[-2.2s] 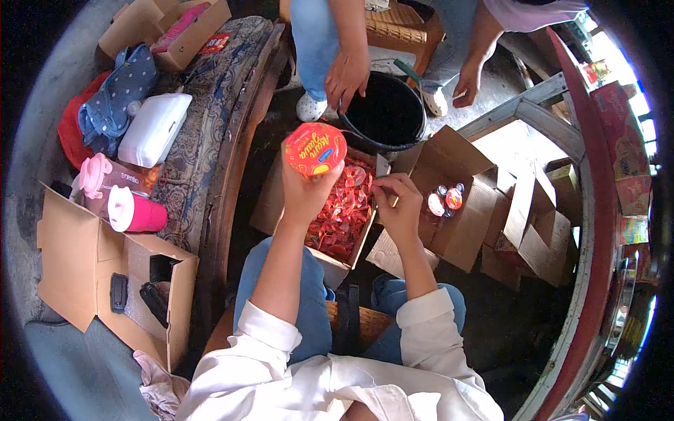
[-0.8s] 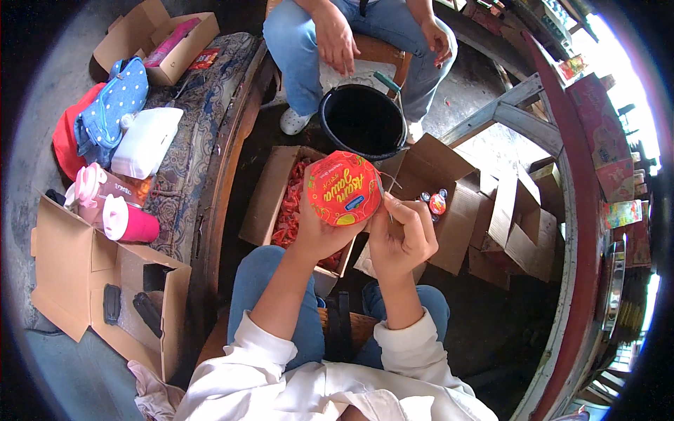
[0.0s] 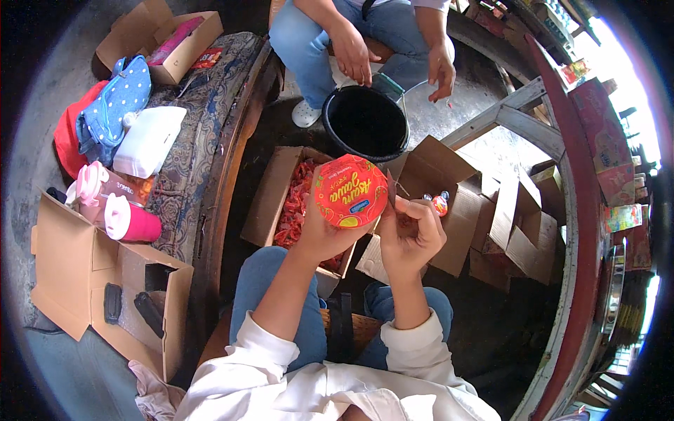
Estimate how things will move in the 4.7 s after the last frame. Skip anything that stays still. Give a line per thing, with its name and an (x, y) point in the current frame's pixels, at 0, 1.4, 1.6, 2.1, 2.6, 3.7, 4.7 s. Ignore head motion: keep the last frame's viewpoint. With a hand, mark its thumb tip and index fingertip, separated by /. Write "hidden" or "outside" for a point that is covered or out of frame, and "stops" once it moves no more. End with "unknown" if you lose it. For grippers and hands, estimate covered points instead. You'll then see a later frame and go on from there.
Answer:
drink cup with red Asam Jawa lid: (351, 192) (355, 201) (357, 203) (362, 205) (362, 192) (356, 176) (356, 176)
small metal cutter blade: (392, 187) (395, 187) (396, 187) (401, 183) (401, 181) (389, 182) (405, 176)
left hand: (377, 223)/(351, 172) (374, 237)/(361, 180) (375, 238)/(365, 180) (380, 239)/(360, 174) (380, 225)/(360, 174) (372, 199)/(344, 170) (370, 198)/(343, 166)

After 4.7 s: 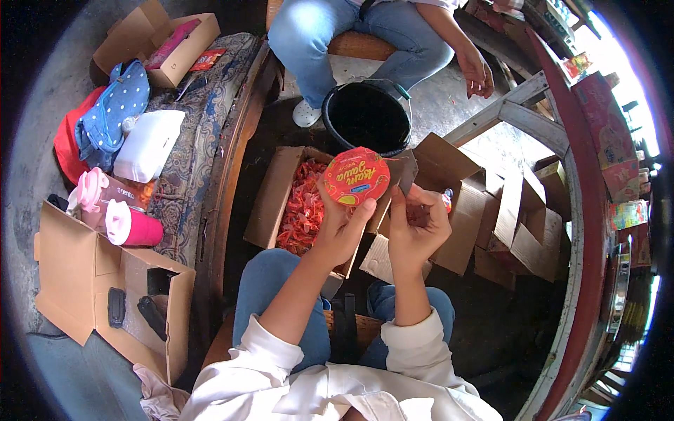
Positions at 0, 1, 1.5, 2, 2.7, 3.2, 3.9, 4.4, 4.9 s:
drink cup with red Asam Jawa lid: (356, 177) (351, 187) (361, 197) (363, 206) (358, 194) (360, 198) (363, 201) (346, 187) (345, 188)
small metal cutter blade: (406, 176) (390, 183) (395, 179) (394, 182) (393, 184) (393, 183) (393, 180) (377, 189) (375, 191)
left hand: (371, 199)/(343, 166) (379, 216)/(344, 164) (377, 234)/(357, 173) (380, 243)/(361, 177) (374, 226)/(351, 170) (376, 232)/(358, 176) (374, 233)/(360, 177) (363, 215)/(340, 165) (364, 217)/(338, 165)
right hand: (394, 193)/(405, 190) (388, 201)/(393, 195) (396, 199)/(400, 192) (395, 202)/(399, 193) (392, 202)/(397, 196) (394, 202)/(398, 196) (393, 202)/(399, 192) (388, 208)/(390, 199) (387, 209)/(387, 199)

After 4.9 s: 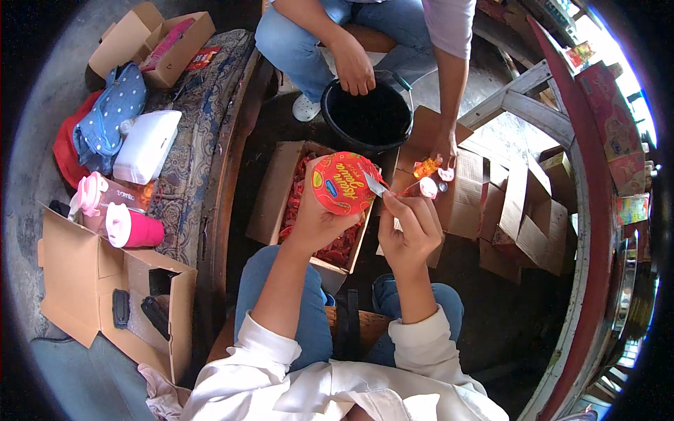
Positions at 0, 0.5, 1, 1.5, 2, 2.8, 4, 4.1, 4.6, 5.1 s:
drink cup with red Asam Jawa lid: (344, 183) (353, 188) (349, 187) (361, 196) (349, 188) (363, 197) (357, 200) (361, 205) (366, 194) (353, 184)
small metal cutter blade: (375, 185) (390, 182) (379, 186) (389, 184) (388, 186) (399, 179) (392, 185) (392, 184) (404, 178) (400, 181)
left hand: (365, 212)/(337, 159) (369, 217)/(346, 163) (369, 216)/(346, 161) (378, 231)/(359, 171) (368, 221)/(342, 161) (379, 230)/(360, 170) (374, 235)/(359, 174) (374, 238)/(361, 177) (381, 230)/(358, 165) (376, 216)/(342, 158)
right hand: (388, 204)/(388, 193) (395, 198)/(398, 192) (392, 201)/(391, 198) (397, 199)/(398, 193) (393, 202)/(397, 198) (398, 197)/(404, 192) stops

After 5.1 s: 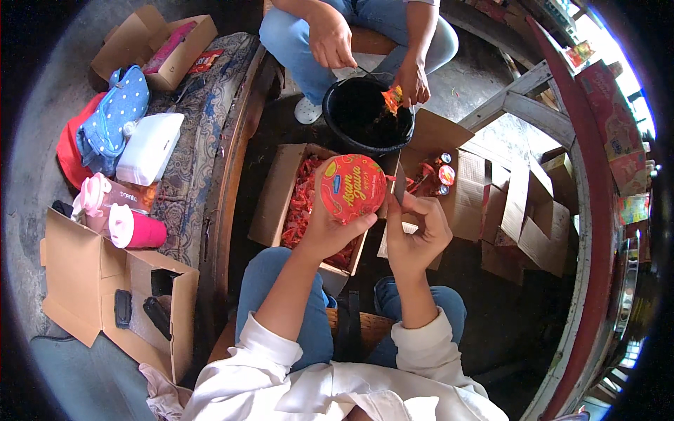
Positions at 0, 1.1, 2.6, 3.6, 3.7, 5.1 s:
left hand: (376, 218)/(341, 160) (379, 225)/(347, 162) (372, 221)/(344, 160) (373, 233)/(349, 166) stops

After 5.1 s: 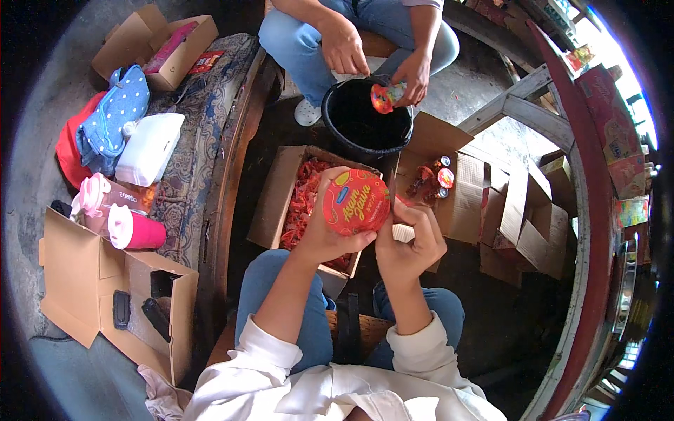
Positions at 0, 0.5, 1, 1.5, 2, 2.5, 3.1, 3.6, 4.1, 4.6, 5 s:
left hand: (373, 235)/(346, 169) (378, 238)/(344, 165) (373, 233)/(346, 166) (379, 239)/(353, 169) (372, 233)/(346, 165) (371, 234)/(346, 164) (375, 237)/(351, 167) (375, 242)/(359, 170) (363, 230)/(344, 163) (375, 242)/(360, 172) (371, 244)/(361, 172)

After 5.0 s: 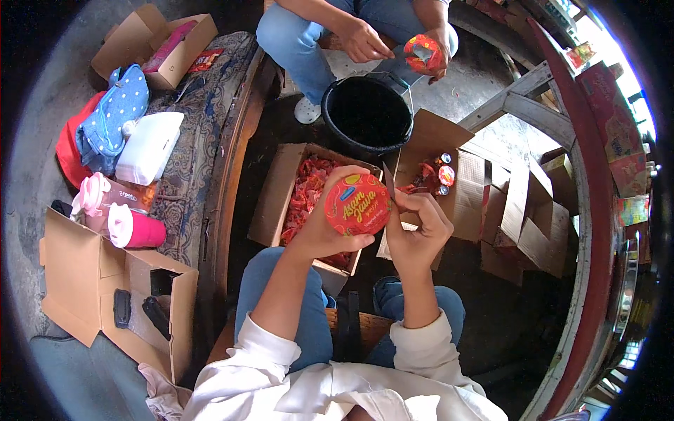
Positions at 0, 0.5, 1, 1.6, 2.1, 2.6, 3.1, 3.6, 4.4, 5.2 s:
drink cup with red Asam Jawa lid: (357, 204) (358, 201) (365, 196) (360, 200) (362, 206) (359, 200) (357, 201) (355, 204) (352, 192) (337, 183)
left hand: (371, 242)/(360, 170) (366, 236)/(350, 178) (376, 232)/(362, 173) (378, 234)/(359, 172) (378, 241)/(366, 178) (376, 234)/(360, 176) (378, 235)/(361, 175) (375, 240)/(360, 177) (376, 222)/(352, 170) (354, 206)/(340, 166)

